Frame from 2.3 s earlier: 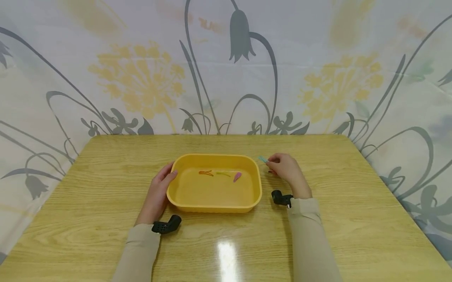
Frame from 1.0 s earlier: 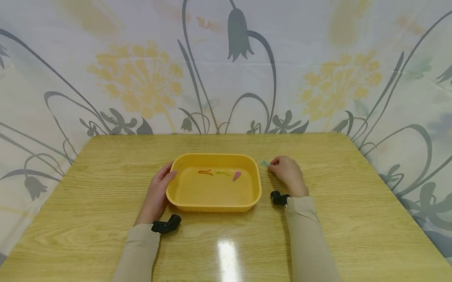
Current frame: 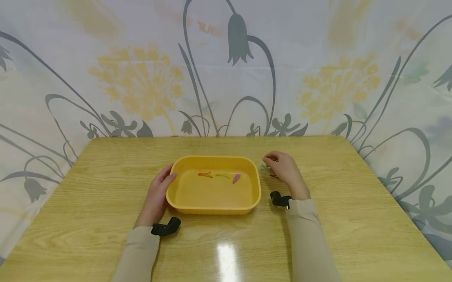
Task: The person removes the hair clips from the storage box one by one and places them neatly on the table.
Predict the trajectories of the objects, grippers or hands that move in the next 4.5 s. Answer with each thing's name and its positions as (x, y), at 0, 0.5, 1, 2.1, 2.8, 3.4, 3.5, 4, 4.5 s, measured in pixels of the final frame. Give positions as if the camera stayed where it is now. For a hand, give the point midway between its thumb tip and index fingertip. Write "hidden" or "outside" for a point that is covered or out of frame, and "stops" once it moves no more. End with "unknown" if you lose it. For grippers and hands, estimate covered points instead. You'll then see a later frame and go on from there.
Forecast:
right hand: (265, 158) (262, 158) (256, 158) (240, 164) (239, 167) (236, 175) (235, 176) (236, 179) (232, 180)

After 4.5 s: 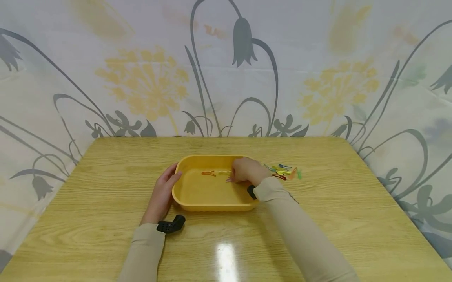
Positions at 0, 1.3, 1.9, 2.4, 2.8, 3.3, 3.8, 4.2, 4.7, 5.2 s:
pink hair clip: (231, 179) (235, 184) (237, 181) (239, 180) (246, 178) (255, 172) (260, 168) (265, 162) (271, 161) (273, 163)
right hand: (235, 180) (239, 182) (245, 180) (246, 179) (253, 176) (260, 172) (265, 166) (272, 160) (277, 158) (278, 159)

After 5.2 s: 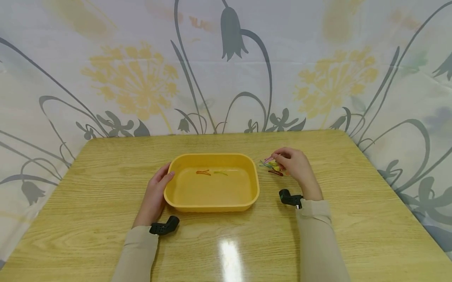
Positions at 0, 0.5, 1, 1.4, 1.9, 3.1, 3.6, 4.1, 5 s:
pink hair clip: (268, 160) (269, 162) (271, 166) (277, 174) (284, 179) stops
right hand: (274, 155) (274, 157) (277, 161) (282, 169) (289, 172) (289, 174) (289, 167) (285, 164) (271, 161)

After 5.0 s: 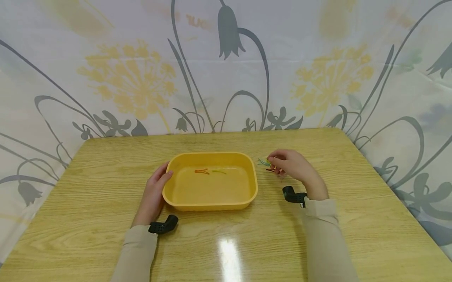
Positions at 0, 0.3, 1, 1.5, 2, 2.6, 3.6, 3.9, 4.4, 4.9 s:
right hand: (269, 160) (264, 159) (255, 157) (243, 153) (232, 154) (225, 157) (219, 170) (220, 173) (224, 176) (221, 179)

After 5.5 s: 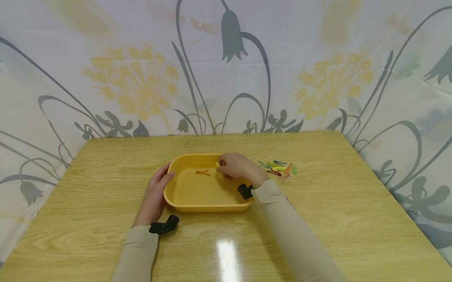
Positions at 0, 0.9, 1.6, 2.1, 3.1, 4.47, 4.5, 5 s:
yellow hair clip: (218, 169) (228, 166) (247, 162) (254, 161) (275, 159) (275, 159) (274, 159) (272, 157)
right hand: (220, 171) (229, 168) (248, 165) (257, 163) (275, 160) (275, 158) (275, 158) (272, 155)

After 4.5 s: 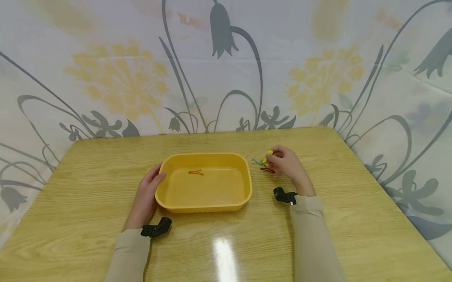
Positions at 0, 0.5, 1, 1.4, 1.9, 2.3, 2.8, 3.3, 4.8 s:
yellow hair clip: (268, 157) (265, 154) (257, 151) (257, 149) (260, 150) (261, 155) (259, 156) (259, 156) hidden
right hand: (268, 155) (265, 153) (260, 147) (261, 148) (265, 149) (265, 152) (265, 155) (265, 157) (257, 151)

